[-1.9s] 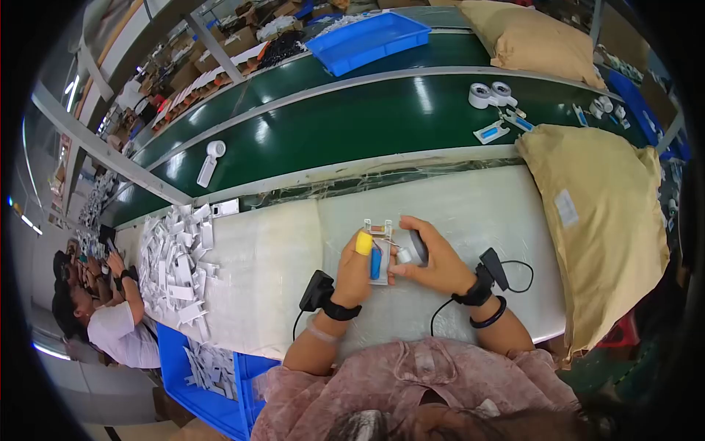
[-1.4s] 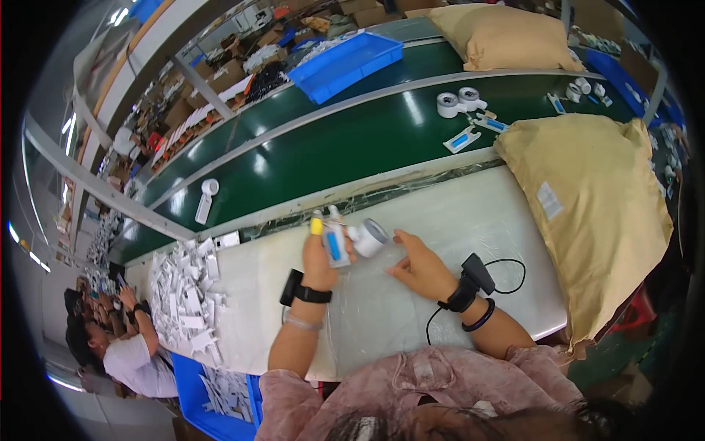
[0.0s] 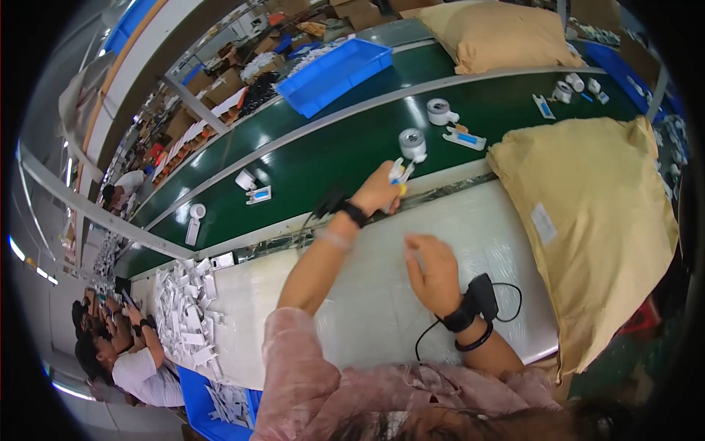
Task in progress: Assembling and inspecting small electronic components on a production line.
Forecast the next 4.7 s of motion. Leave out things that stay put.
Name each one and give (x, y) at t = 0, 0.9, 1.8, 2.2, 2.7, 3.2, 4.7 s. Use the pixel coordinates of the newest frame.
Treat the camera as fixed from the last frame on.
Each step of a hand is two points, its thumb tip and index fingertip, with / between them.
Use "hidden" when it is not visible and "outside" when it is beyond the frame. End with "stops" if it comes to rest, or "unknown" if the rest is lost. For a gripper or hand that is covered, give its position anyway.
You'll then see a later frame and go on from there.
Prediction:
white mini fan assembly with blue battery: (402, 171) (362, 269) (377, 285) (381, 275) (390, 276) (395, 279) (390, 281)
left hand: (403, 188)/(401, 176) (361, 281)/(368, 262) (363, 273)/(375, 264) (368, 291)/(374, 265) (377, 293)/(381, 270) (377, 298)/(381, 272) (363, 273)/(375, 272)
right hand: (409, 263)/(405, 242) (382, 298)/(380, 292) (396, 272)/(394, 265) (391, 286)/(387, 280) (390, 285)/(386, 281) (391, 285)/(386, 282) (384, 284)/(380, 271)

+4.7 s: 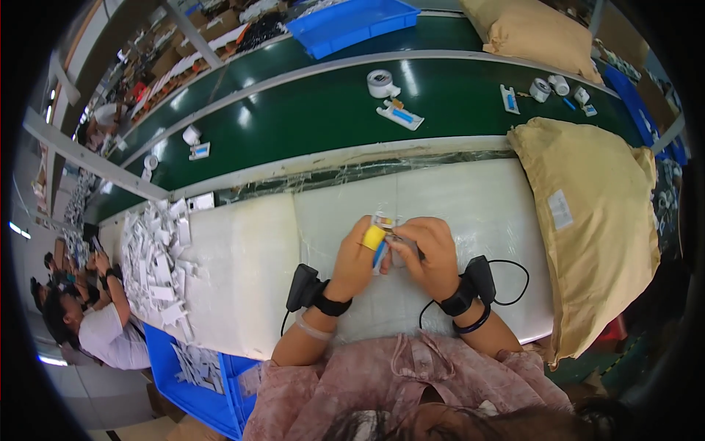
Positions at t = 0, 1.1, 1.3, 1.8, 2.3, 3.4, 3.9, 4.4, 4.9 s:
white mini fan assembly with blue battery: (382, 243) (243, 149) stops
white mini fan assembly with blue battery: (398, 112) (412, 121) (417, 154) (423, 266) (403, 278) (350, 248) stops
left hand: (378, 229)/(390, 230) (398, 115)/(396, 107) (394, 148)/(397, 136) (399, 274)/(399, 246) (382, 290)/(398, 267) (371, 243)/(379, 228) (377, 254)/(382, 231) stops
right hand: (399, 244)/(400, 229) (393, 248)/(390, 238) (417, 234)/(416, 215) (419, 240)/(404, 221) (407, 252)/(397, 242) (403, 246)/(404, 231) (410, 239)/(407, 232) (409, 240)/(408, 234) (409, 244)/(407, 240)

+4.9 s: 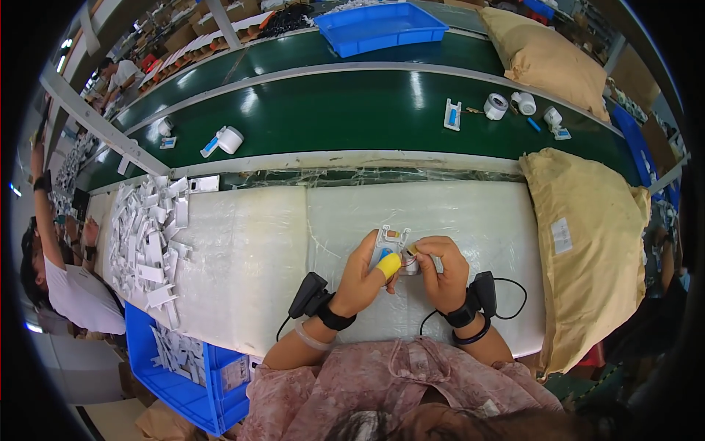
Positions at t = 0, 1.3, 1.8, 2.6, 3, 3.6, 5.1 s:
left hand: (387, 263)/(398, 239) (393, 268)/(399, 245) (402, 269)/(398, 240) (396, 267)/(401, 243) (397, 259)/(401, 242) (401, 260)/(406, 245) unknown
right hand: (421, 252)/(420, 247) (413, 259)/(414, 254) (413, 260)/(412, 254) (414, 261)/(411, 257) (412, 261)/(410, 257) (414, 264)/(411, 259) (490, 278)/(446, 273)

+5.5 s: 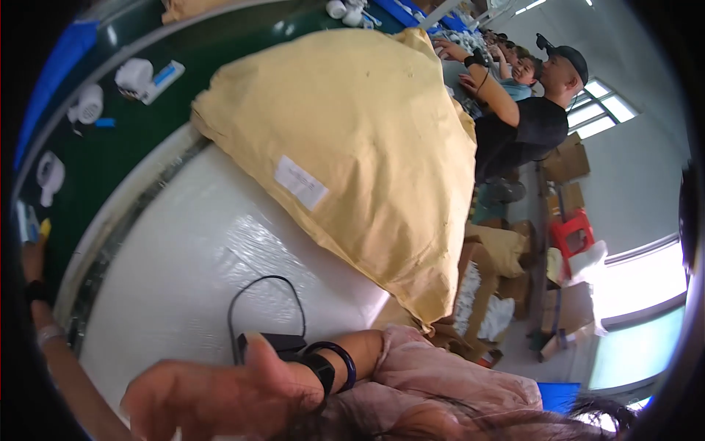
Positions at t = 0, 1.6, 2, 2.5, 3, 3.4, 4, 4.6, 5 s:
white mini fan assembly with blue battery: hidden (138, 377) (147, 376) (148, 378) (155, 377) stops
right hand: (227, 331)/(173, 396) (180, 381)/(170, 375) (166, 353)/(155, 350) (170, 359)/(163, 365) (181, 371)/(166, 379) (181, 373)/(166, 381) (177, 369)/(166, 380) (174, 367)/(165, 376) (178, 370)/(165, 379)

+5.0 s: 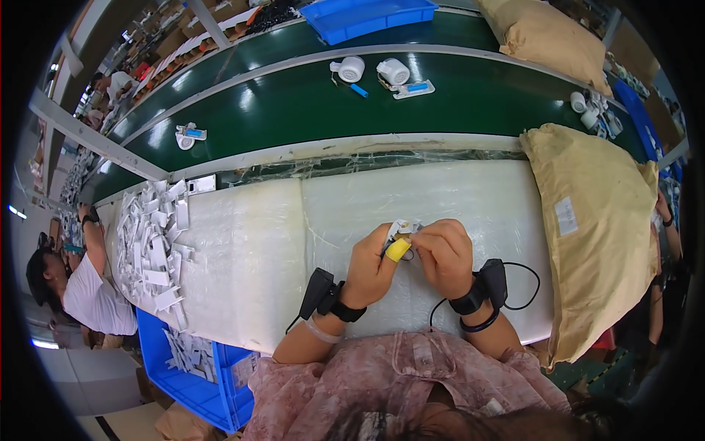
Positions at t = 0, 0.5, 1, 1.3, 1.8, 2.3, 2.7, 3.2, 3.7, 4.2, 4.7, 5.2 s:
white mini fan assembly with blue battery: (400, 237) (400, 240) (392, 241) (394, 234) (383, 238) (381, 231) (391, 227) (332, 205) (243, 177) (168, 155) stops
white fan head with dangling blue battery: (349, 69) (349, 69) (349, 69) (349, 69) (349, 69) (349, 69) (349, 69) (349, 69) (349, 69) (294, 56) (344, 142) (523, 200)
left hand: (401, 241)/(406, 234) (405, 249)/(409, 231) (406, 244)/(409, 233) (405, 243)/(407, 234) (401, 248)/(408, 223) (401, 244)/(409, 229) (392, 242)/(401, 231) (311, 178)/(323, 177) (249, 110)/(235, 102) (284, 98)/(286, 97) (357, 193)/(364, 183) (358, 162)/(369, 149)
right hand: (418, 245)/(416, 237) (416, 247)/(413, 239) (415, 247)/(414, 241) (419, 246)/(415, 243) (412, 247)/(411, 245) (413, 246)/(412, 243) (411, 244)/(406, 234) (404, 244)/(405, 225) (399, 260)/(397, 249) (396, 264)/(394, 259) (405, 233)/(394, 234) (545, 219)/(534, 221)

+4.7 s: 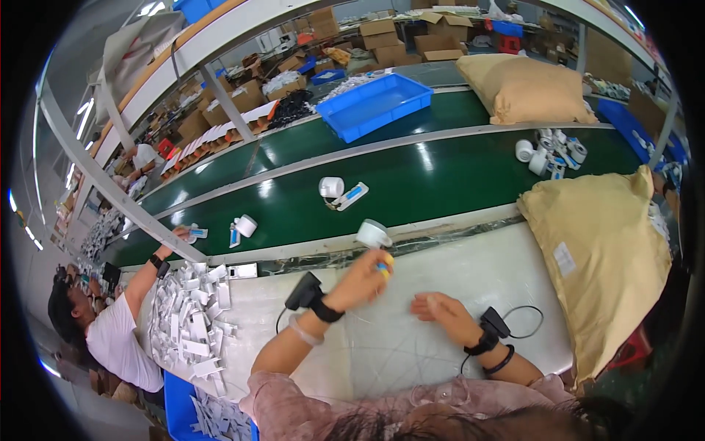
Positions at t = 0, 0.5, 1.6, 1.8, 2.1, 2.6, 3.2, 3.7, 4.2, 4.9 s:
white fan head with dangling blue battery: (373, 236) (525, 257) (656, 255) (667, 254) (667, 254) (667, 254) hidden hidden hidden hidden
white mini fan assembly with blue battery: (346, 195) (346, 195) (386, 232) (397, 231) (396, 256) (425, 306) (422, 321) (422, 324) (408, 304) (421, 312)
left hand: (384, 275)/(390, 266) (383, 249)/(391, 237) (380, 249)/(380, 226) (397, 244)/(397, 224) (387, 252)/(394, 240) (398, 290)/(405, 271) (422, 316)/(432, 312) (419, 326)/(422, 309) (414, 317)/(416, 297) (427, 332)/(427, 312)
right hand: (428, 304)/(419, 306) (539, 265)/(531, 270) (605, 163)/(600, 157) (499, 217)/(492, 192) (406, 285)/(403, 267) (450, 294)/(444, 299) (447, 340)/(445, 338) (438, 342)/(442, 335) (443, 314)/(442, 309) (441, 321)/(441, 319)

